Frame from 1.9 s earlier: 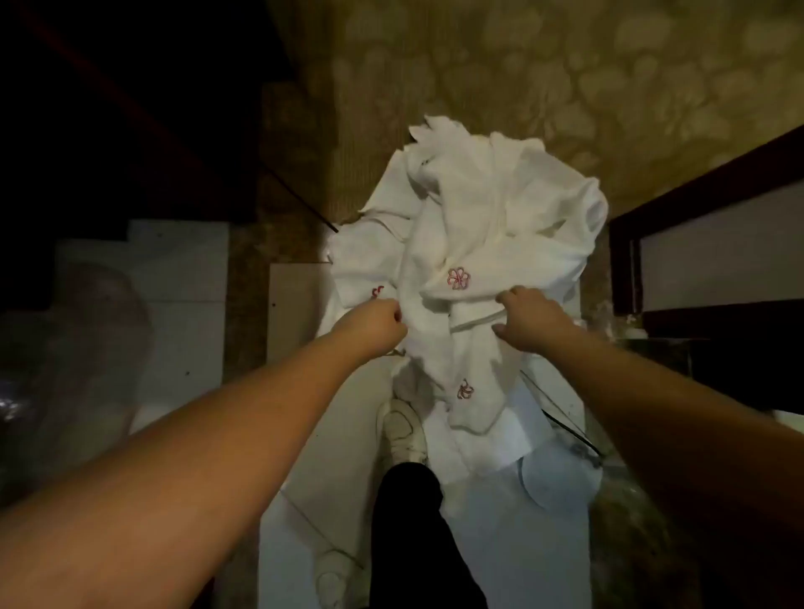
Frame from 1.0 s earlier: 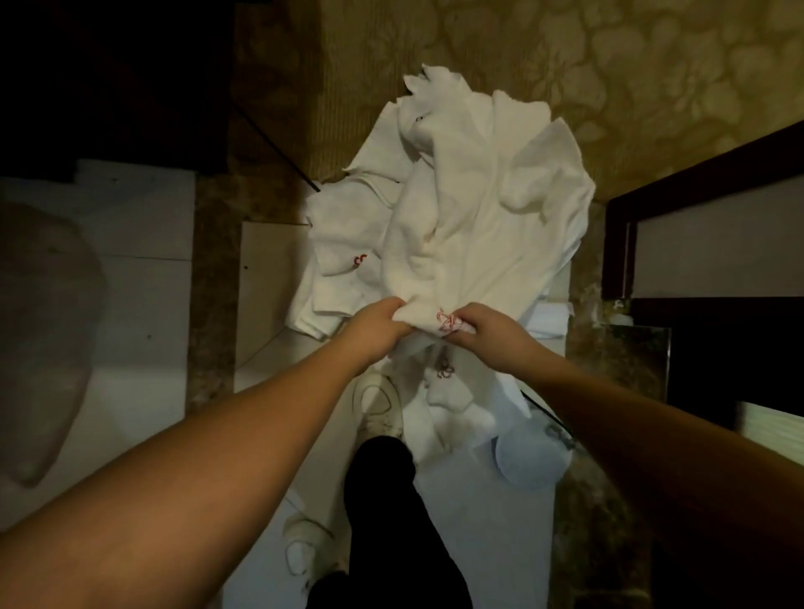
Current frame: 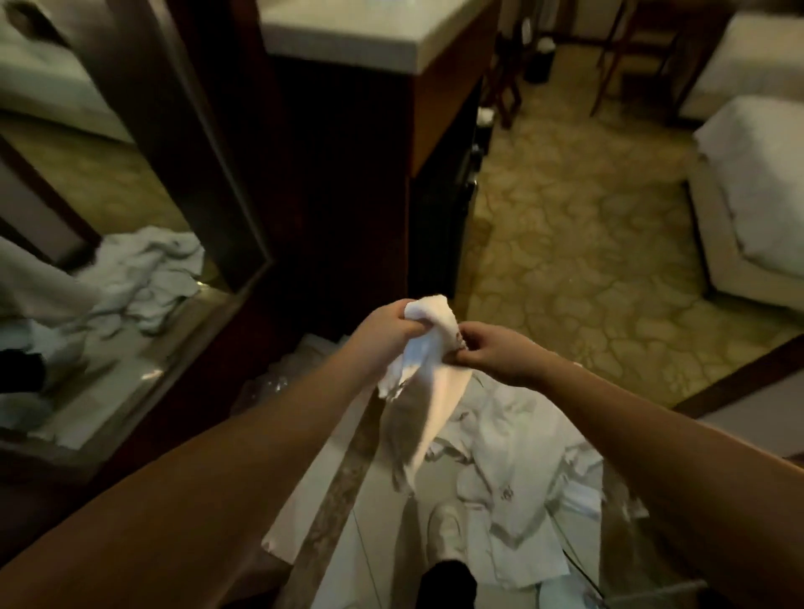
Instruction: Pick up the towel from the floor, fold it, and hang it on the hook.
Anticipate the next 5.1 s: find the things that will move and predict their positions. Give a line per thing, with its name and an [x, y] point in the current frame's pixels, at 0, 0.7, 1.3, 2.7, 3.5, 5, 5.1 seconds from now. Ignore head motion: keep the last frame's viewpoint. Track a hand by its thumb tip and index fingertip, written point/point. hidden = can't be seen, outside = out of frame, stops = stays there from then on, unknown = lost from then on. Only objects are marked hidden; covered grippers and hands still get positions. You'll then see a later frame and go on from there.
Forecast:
white towel with red flower emblem: [423, 389] outside hidden hidden hidden hidden hidden
left hand: [425, 330]/[437, 319] outside unknown
right hand: [445, 360]/[442, 345] outside unknown

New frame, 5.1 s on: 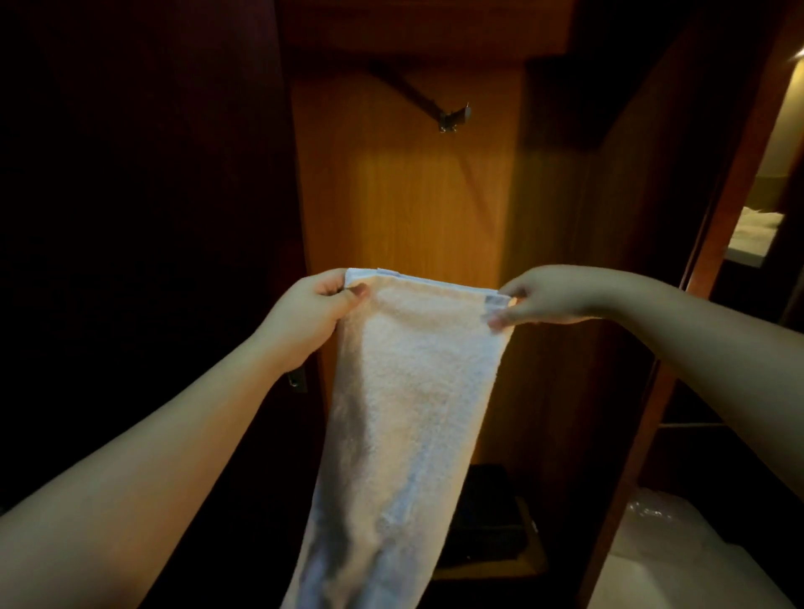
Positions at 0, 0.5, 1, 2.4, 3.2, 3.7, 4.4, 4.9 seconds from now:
white towel with red flower emblem: [398, 439] [434, 420] [457, 441] [446, 458] [464, 484] [455, 526] [461, 487] [488, 471]
left hand: [365, 280]/[385, 275] [366, 283]/[387, 273] [374, 280]/[396, 273] [384, 301]/[406, 294] [406, 361]/[414, 361] [449, 405]/[466, 406] [442, 391]/[457, 367] [483, 426]/[486, 403]
right hand: [481, 320]/[488, 315] [520, 280]/[514, 267] [521, 266]/[513, 283] [520, 315]/[514, 329] [495, 331]/[483, 358] [473, 399]/[454, 401] [477, 350]/[452, 362] [498, 282]/[454, 303]

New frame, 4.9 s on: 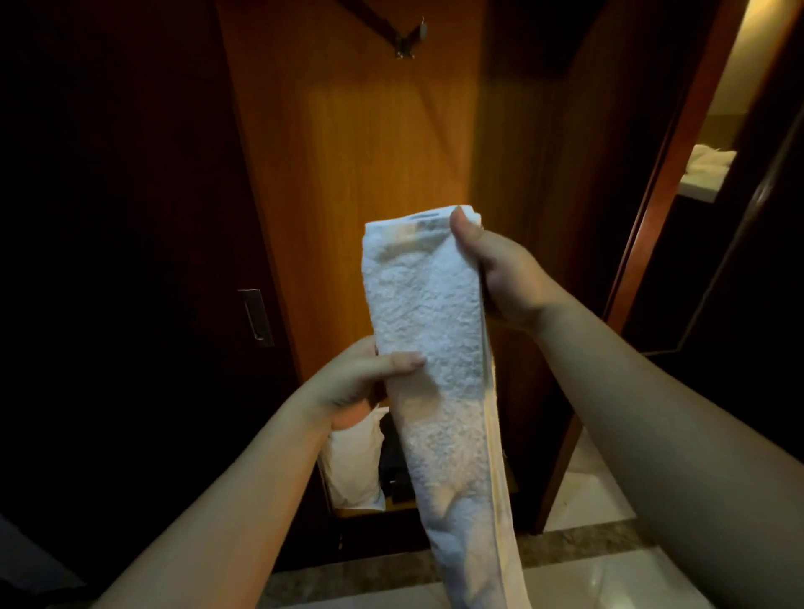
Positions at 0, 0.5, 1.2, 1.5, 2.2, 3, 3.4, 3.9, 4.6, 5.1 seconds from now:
white towel with red flower emblem: [442, 402] [407, 418] [402, 383] [405, 378] [433, 408] [448, 314] [437, 283] [434, 261] [441, 230] [430, 268]
left hand: [435, 359]/[442, 340] [391, 287]/[394, 293] [386, 243]/[373, 244] [383, 222]/[368, 231] [386, 262]/[393, 284] [443, 314]/[421, 284] [426, 303]/[424, 325] [384, 330]/[388, 333] [280, 284]/[262, 263] [257, 318]/[272, 298]
right hand: [446, 213]/[404, 241] [456, 346]/[403, 369] [415, 356]/[420, 357] [437, 339]/[435, 344] [435, 343]/[409, 355] [420, 202]/[425, 243] [428, 189]/[437, 216] [449, 181]/[443, 220] [544, 176]/[547, 174] [547, 223]/[540, 215]

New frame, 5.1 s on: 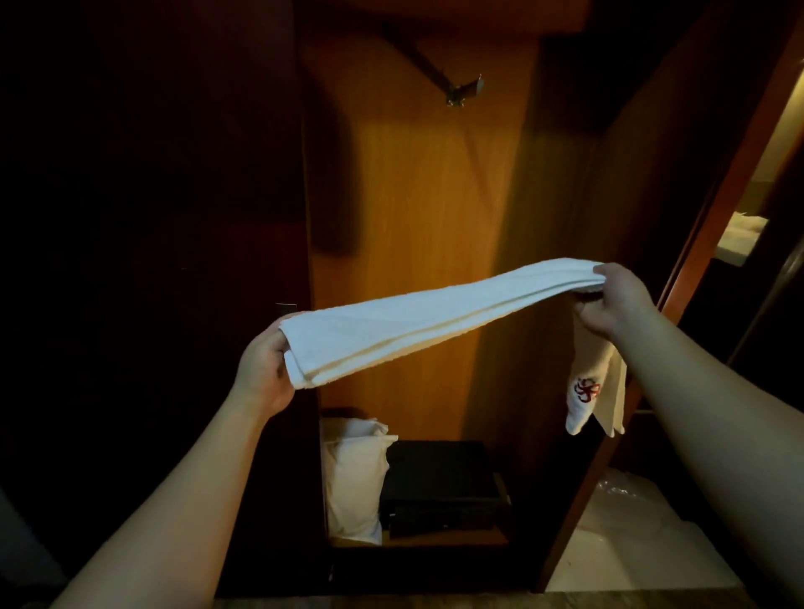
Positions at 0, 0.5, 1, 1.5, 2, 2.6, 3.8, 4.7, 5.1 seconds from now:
white towel with red flower emblem: [471, 304] [467, 315] [473, 328] [460, 281] [435, 214] [479, 154] [470, 79] [463, 120] [459, 125]
left hand: [301, 334]/[318, 316] [295, 336]/[305, 327] [335, 419]/[333, 396] [383, 411]/[377, 401] [472, 256]/[471, 257] [412, 153]/[415, 159] [412, 50]/[425, 77] [446, 139]/[456, 140] [436, 148]/[445, 153]
right hand: [587, 273]/[580, 265] [587, 286]/[576, 284] [572, 274]/[544, 271] [502, 216]/[497, 226] [471, 141]/[465, 161] [548, 144]/[537, 153] [536, 57]/[518, 80] [474, 143]/[463, 151] [475, 150]/[466, 155]

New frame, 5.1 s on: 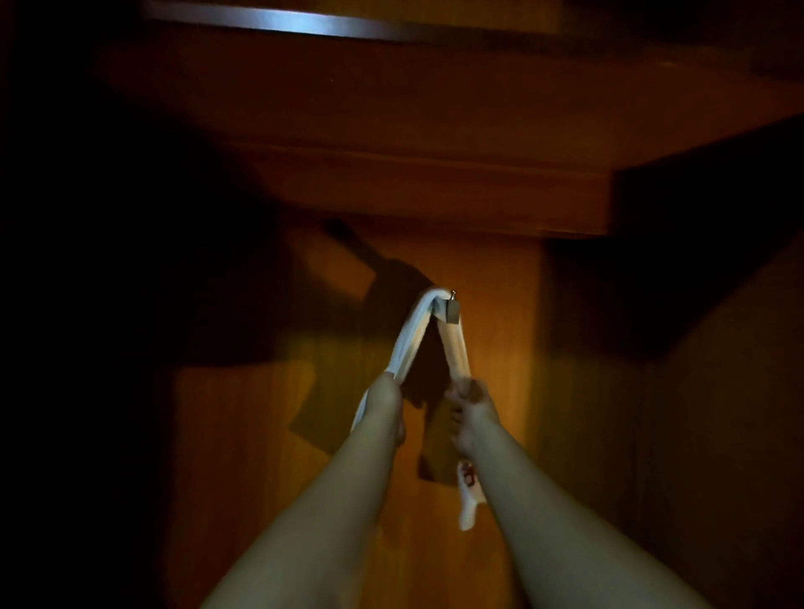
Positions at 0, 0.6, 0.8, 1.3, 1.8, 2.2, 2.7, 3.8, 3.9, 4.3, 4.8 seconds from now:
white towel with red flower emblem: [431, 352] [431, 416] stops
left hand: [396, 381]/[412, 388] [400, 459]/[411, 501] [382, 516]/[379, 536] outside unknown
right hand: [462, 383]/[447, 387] [478, 429]/[454, 464] [481, 475]/[479, 511] outside unknown

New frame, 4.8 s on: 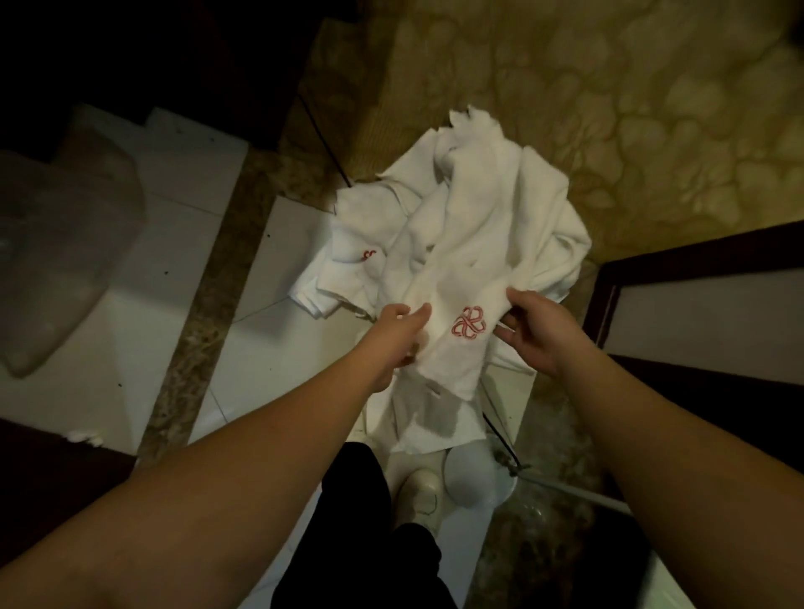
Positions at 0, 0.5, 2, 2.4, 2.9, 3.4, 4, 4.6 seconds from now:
white towel with red flower emblem: [471, 257] [451, 236] hidden hidden hidden hidden hidden hidden
left hand: [427, 305]/[416, 313] [409, 253]/[409, 244] unknown
right hand: [506, 292]/[497, 287] [520, 191]/[505, 180] unknown

